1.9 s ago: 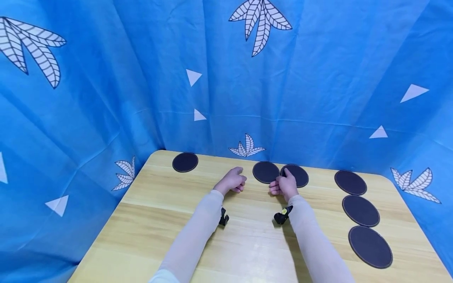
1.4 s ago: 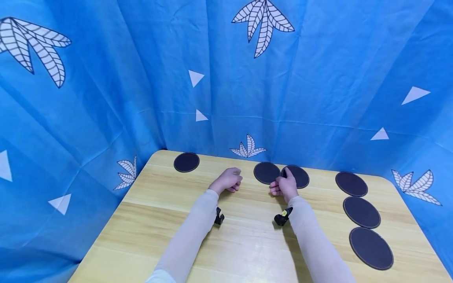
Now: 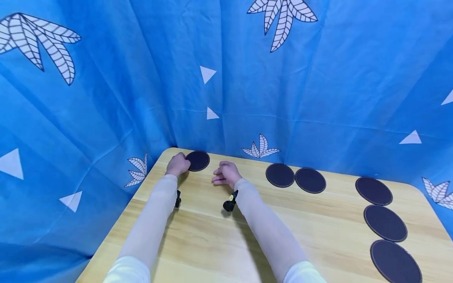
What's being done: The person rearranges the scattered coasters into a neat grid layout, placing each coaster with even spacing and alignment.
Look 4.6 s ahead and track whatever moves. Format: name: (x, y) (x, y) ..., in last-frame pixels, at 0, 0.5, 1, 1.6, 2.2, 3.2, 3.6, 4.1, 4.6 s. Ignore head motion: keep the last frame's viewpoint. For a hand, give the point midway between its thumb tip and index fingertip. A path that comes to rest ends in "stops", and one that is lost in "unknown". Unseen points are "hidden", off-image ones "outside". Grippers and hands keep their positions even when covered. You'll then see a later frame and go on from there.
round black coaster: (197, 161) (199, 161) (201, 159) (209, 157) (218, 156) (239, 160) (245, 164) (251, 168) (252, 169)
left hand: (182, 161) (183, 159) (187, 160) (196, 156) (204, 155) (225, 158) (232, 161) (238, 164) (240, 165)
right hand: (217, 166) (208, 164) (208, 160) (216, 156) (224, 155) (246, 160) (252, 164) (257, 168) (259, 168)

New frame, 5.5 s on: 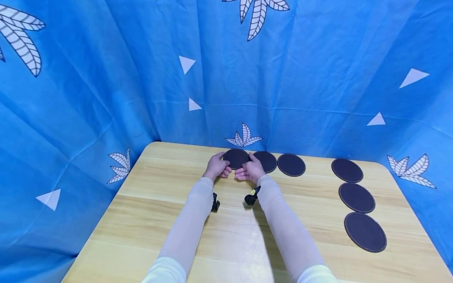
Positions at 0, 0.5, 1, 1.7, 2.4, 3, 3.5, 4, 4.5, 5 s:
round black coaster: (365, 232) (365, 232) (365, 232) (365, 232) (365, 232) (365, 232) (367, 232) (365, 234) (360, 231) (355, 224)
left hand: (223, 157) (223, 157) (222, 157) (249, 172) (309, 207) (338, 225) (354, 232) (347, 230) (342, 226) (336, 216)
right hand: (243, 159) (243, 158) (244, 160) (276, 175) (336, 202) (383, 230) (383, 235) (383, 239) (374, 234) (370, 228)

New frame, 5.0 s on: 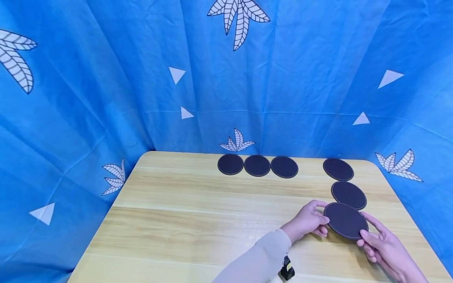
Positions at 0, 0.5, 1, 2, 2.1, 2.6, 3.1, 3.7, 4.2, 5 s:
round black coaster: (346, 221) (337, 215) (324, 206) (303, 191) (303, 190) (297, 188) (294, 190) stops
left hand: (328, 214) (322, 207) (309, 199) (289, 185) (288, 185) (283, 183) (280, 184) (280, 186) (278, 186) (303, 190)
right hand: (360, 224) (352, 216) (337, 206) (314, 192) (313, 191) (307, 188) (304, 190) (301, 191) (301, 192) (316, 190)

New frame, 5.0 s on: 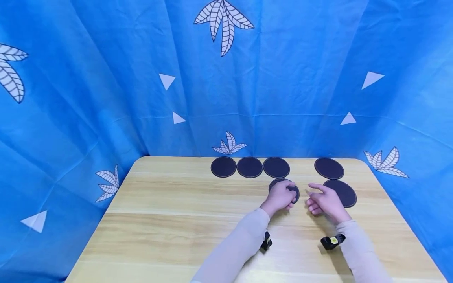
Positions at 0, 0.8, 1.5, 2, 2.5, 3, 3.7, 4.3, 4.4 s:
round black coaster: (340, 193) (339, 193) (340, 192) (341, 192) (341, 191) (338, 191) (328, 187) (315, 185) (312, 184)
left hand: (294, 190) (329, 201) (326, 192) (326, 190) (327, 188) (323, 186) (315, 180) (302, 179) (299, 179)

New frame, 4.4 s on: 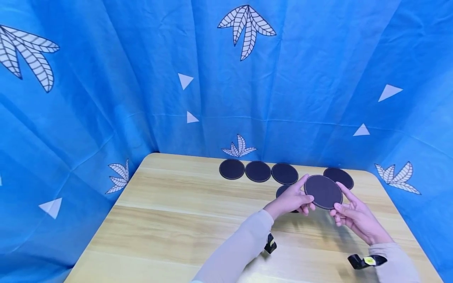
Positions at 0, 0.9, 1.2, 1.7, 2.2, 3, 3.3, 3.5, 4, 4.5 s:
round black coaster: (323, 192) (299, 189) (291, 188) (280, 189) (269, 193) (260, 196) stops
left hand: (310, 186) (285, 183) (278, 184) (267, 185) (257, 190) (248, 192) stops
right hand: (335, 193) (309, 190) (301, 189) (289, 190) (276, 194) (266, 196) (266, 196) (266, 196) (267, 196) (274, 195)

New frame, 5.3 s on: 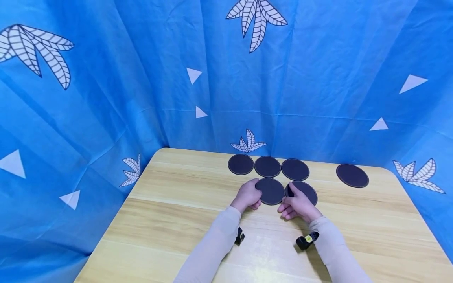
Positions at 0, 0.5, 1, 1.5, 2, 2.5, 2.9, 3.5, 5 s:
round black coaster: (352, 175) (352, 175) (352, 175) (352, 175) (352, 175) (353, 175) (351, 175) (351, 173) (310, 168)
left hand: (257, 185) (286, 177) (318, 175) (337, 176) (337, 174) (344, 173) (336, 168) (333, 163) (296, 161)
right hand: (285, 190) (297, 185) (322, 179) (348, 174) (361, 172) (359, 175) (367, 174) (361, 173) (321, 168)

